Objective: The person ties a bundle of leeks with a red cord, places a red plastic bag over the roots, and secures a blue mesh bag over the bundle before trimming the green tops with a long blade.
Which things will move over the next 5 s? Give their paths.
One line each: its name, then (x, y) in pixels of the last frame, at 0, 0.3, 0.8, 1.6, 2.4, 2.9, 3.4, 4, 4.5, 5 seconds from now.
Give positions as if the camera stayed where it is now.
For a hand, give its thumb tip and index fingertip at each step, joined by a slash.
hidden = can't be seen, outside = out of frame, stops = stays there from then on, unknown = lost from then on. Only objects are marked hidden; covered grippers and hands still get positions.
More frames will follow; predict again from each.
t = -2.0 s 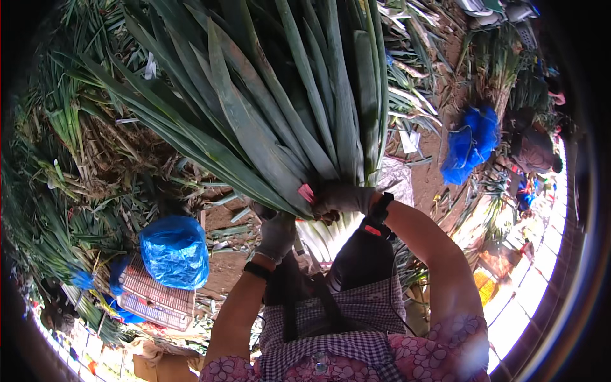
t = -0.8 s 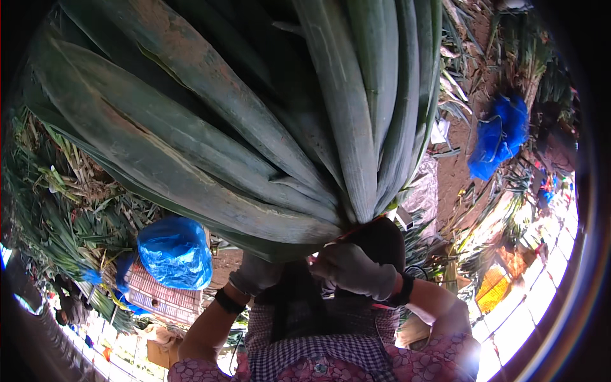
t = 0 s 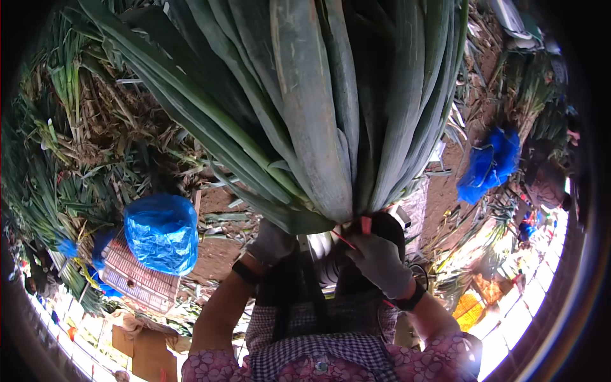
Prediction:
bundle of leeks: (310, 124) (313, 123) (299, 109) (298, 97) (311, 103) (309, 94) (311, 108) (318, 135) (327, 154) (350, 174)
red tying cord: (358, 227) (306, 242) (318, 215) (318, 227) (318, 225) (310, 232) (326, 228) (344, 224) (342, 215) (351, 216)
left hand: (301, 228)/(307, 214) (307, 232)/(313, 215) (298, 239)/(300, 224) (307, 253)/(316, 241) (303, 249)/(312, 237) (302, 249)/(308, 239) (315, 249)/(315, 246) (350, 263)/(350, 256) (379, 242)/(377, 230) (335, 260)/(347, 255)
right hand: (346, 252)/(347, 241) (307, 271)/(305, 260) (321, 248)/(316, 231) (326, 262)/(325, 249) (332, 258)/(339, 251) (330, 252)/(336, 246) (344, 214)/(333, 215) (314, 239)/(315, 239) (297, 242)/(304, 238) (292, 232)/(294, 227)

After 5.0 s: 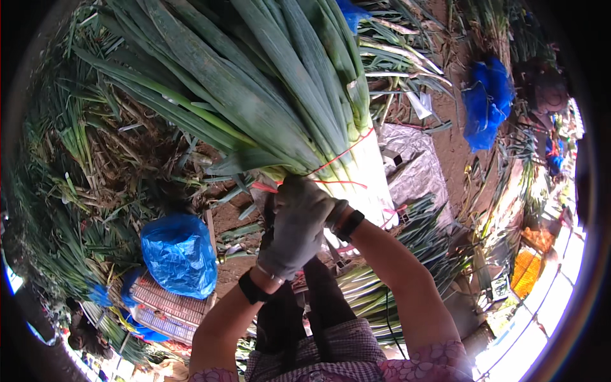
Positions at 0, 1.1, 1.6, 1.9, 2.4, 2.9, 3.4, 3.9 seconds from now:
red tying cord: (320, 172) (319, 164) (316, 174) (326, 170) (322, 167) (288, 185) (296, 166) (309, 176)
left hand: (315, 219)/(326, 209) (286, 189)/(272, 184) (289, 181)/(273, 179) (294, 181)/(276, 181) (292, 182)/(274, 181) (285, 188)/(275, 186) (281, 184)/(274, 178) (311, 175)/(312, 170)
right hand: (272, 210)/(274, 205) (324, 174)/(310, 173) (386, 177)/(378, 169) (328, 177)/(326, 177) (320, 166)/(314, 172) (285, 202)/(288, 196) (301, 176)/(297, 174) (295, 188)/(295, 181)

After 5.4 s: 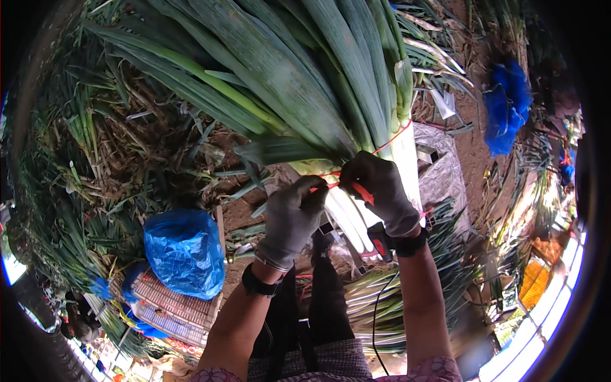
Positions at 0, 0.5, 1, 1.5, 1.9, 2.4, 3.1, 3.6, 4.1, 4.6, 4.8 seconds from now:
bundle of leeks: (305, 95) (305, 95) (305, 95) (305, 95) (305, 95) (292, 63) (278, 40) (288, 55) (286, 43) (282, 42) (282, 49)
red tying cord: (344, 178) (355, 180) (349, 173) (339, 176) (344, 174) (301, 171) stops
left hand: (323, 189)/(323, 184) (335, 176)/(339, 164) (331, 179)/(333, 171) (314, 180)/(319, 173) (296, 164)/(296, 154) (245, 76)/(236, 85) (279, 54)/(201, 60) (278, 39)/(204, 58) (262, 47)/(197, 66) (264, 28)/(228, 41) (263, 39)/(232, 55)
right hand: (342, 184)/(346, 181) (348, 176)/(353, 172) (356, 176)/(356, 172) (359, 167)/(353, 169) (362, 177)/(361, 165) (353, 173)/(356, 147) (277, 100)/(278, 59) (267, 107)/(285, 75) (283, 47)/(301, 7) (276, 5)/outside (278, 13)/outside

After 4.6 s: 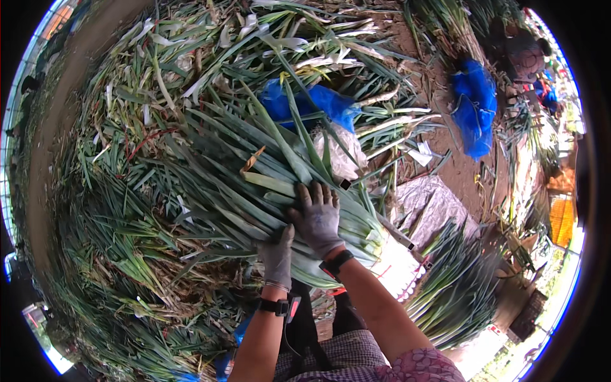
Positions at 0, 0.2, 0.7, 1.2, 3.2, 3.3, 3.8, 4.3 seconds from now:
bundle of leeks: (296, 205) (296, 200) (296, 197) (295, 194) (307, 218) (312, 207) (298, 182) (320, 198)
blue mesh bag: (310, 103) (310, 103) (310, 103) (310, 103) (310, 103) (310, 103) (310, 103) (464, 56)
left hand: (292, 228)/(266, 228) (288, 220)/(268, 228) (289, 223)/(277, 229) (287, 214)/(283, 229) (346, 181)/(340, 171) (354, 186)/(346, 179) (355, 195)/(346, 189) (351, 190)/(345, 187)
right hand: (292, 209)/(302, 183) (292, 206)/(302, 181) (295, 203)/(307, 178) (290, 181)/(308, 158) (384, 190)/(380, 182) (365, 168)/(368, 157) (330, 136)/(330, 124) (525, 115)/(517, 88)

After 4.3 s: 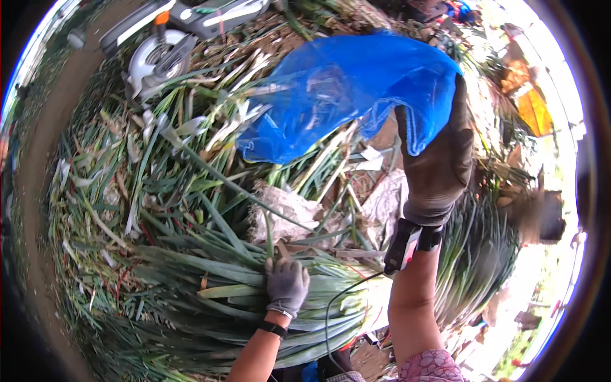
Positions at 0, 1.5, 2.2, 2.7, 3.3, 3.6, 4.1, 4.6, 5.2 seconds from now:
bundle of leeks: (277, 301) (371, 330) (411, 354) hidden hidden hidden hidden hidden hidden
blue mesh bag: (348, 91) (444, 326) hidden hidden hidden hidden hidden hidden hidden
left hand: (305, 269)/(298, 270) (352, 359)/(352, 354) (405, 360)/(401, 358) (422, 363)/(419, 362) (398, 377)/(396, 374) outside/(387, 380) outside outside outside
right hand: (473, 135)/(444, 78) (389, 375)/(388, 366) outside outside outside outside outside outside outside

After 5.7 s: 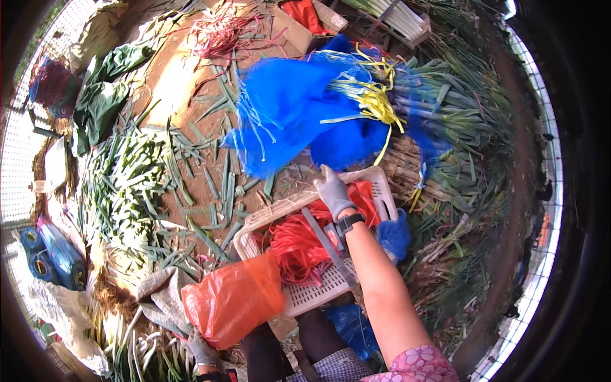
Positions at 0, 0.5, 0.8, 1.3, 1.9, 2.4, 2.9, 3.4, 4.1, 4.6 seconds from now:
red plastic bag: (235, 299) (225, 287) (225, 292) (255, 295) (253, 297) (266, 294) (262, 292) stops
blue mesh bag with yellow drawstring: (347, 141) (347, 141) (347, 141) (347, 141) (343, 141) (343, 147) (342, 145) (356, 148) (362, 142) (364, 143)
left hand: (195, 326)/(197, 321) (182, 313)/(182, 304) (182, 317)/(184, 313) (233, 329)/(232, 326) (242, 329)/(238, 325) (244, 321)/(249, 322) (239, 316)/(243, 317) (237, 312)/(244, 314) stops
right hand: (314, 181)/(323, 166) (330, 175)/(341, 163) (379, 178)/(391, 170) (375, 170)/(376, 158) (337, 169)/(339, 166) (340, 159)/(338, 150) (341, 131)/(341, 124) (379, 159)/(376, 151) (361, 164)/(356, 161) (319, 155)/(321, 142)

